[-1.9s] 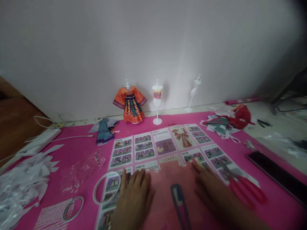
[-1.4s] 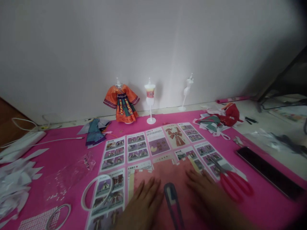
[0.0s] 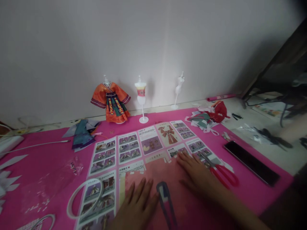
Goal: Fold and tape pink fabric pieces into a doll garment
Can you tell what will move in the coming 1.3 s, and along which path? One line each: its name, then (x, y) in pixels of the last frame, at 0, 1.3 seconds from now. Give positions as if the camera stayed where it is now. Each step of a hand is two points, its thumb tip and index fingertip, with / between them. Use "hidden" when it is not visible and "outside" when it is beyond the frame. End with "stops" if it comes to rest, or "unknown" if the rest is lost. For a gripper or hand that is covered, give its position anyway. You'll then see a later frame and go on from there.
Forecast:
left hand: (145, 212)/(158, 195) (155, 225)/(166, 211)
right hand: (181, 177)/(176, 159) (214, 216)/(207, 213)

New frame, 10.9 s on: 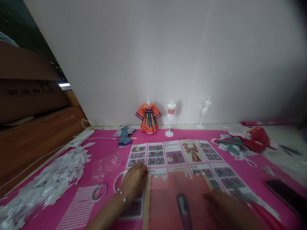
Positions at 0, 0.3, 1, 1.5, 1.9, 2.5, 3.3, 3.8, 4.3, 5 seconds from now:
left hand: (145, 175)/(148, 177) (149, 176)/(150, 177) (160, 180)/(161, 178) (161, 184)/(160, 177) (163, 187)/(158, 192) (161, 186)/(157, 191) (162, 186)/(158, 191) (160, 191)/(159, 194) (159, 188)/(159, 191) (162, 191)/(163, 195)
right hand: (211, 206)/(205, 201) (206, 205)/(199, 203) (164, 186)/(165, 188) (164, 185)/(165, 187) (166, 187)/(165, 190) (165, 185)/(165, 189) (165, 188)/(165, 190) (168, 186)/(166, 189) (168, 185)/(166, 189) (167, 185)/(167, 192)

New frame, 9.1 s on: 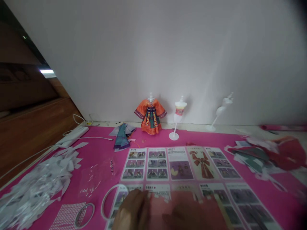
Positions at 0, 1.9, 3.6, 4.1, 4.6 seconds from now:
sheer pink fabric piece with yellow trim: (185, 216) hidden outside stops

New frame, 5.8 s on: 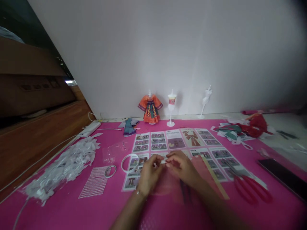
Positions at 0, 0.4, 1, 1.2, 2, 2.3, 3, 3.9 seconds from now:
left hand: (164, 164)/(164, 161) (166, 164)/(164, 165) (167, 166)/(165, 168) (169, 166)/(166, 168) (167, 166)/(167, 169) (168, 167)/(168, 170) (166, 168)/(169, 171) (171, 168)/(170, 170)
right hand: (169, 164)/(166, 162) (171, 162)/(170, 165) (170, 164)/(170, 166) (171, 164)/(172, 166) (174, 165)/(173, 166) (173, 165)/(171, 167) (174, 166)/(172, 170) (173, 166)/(169, 160)

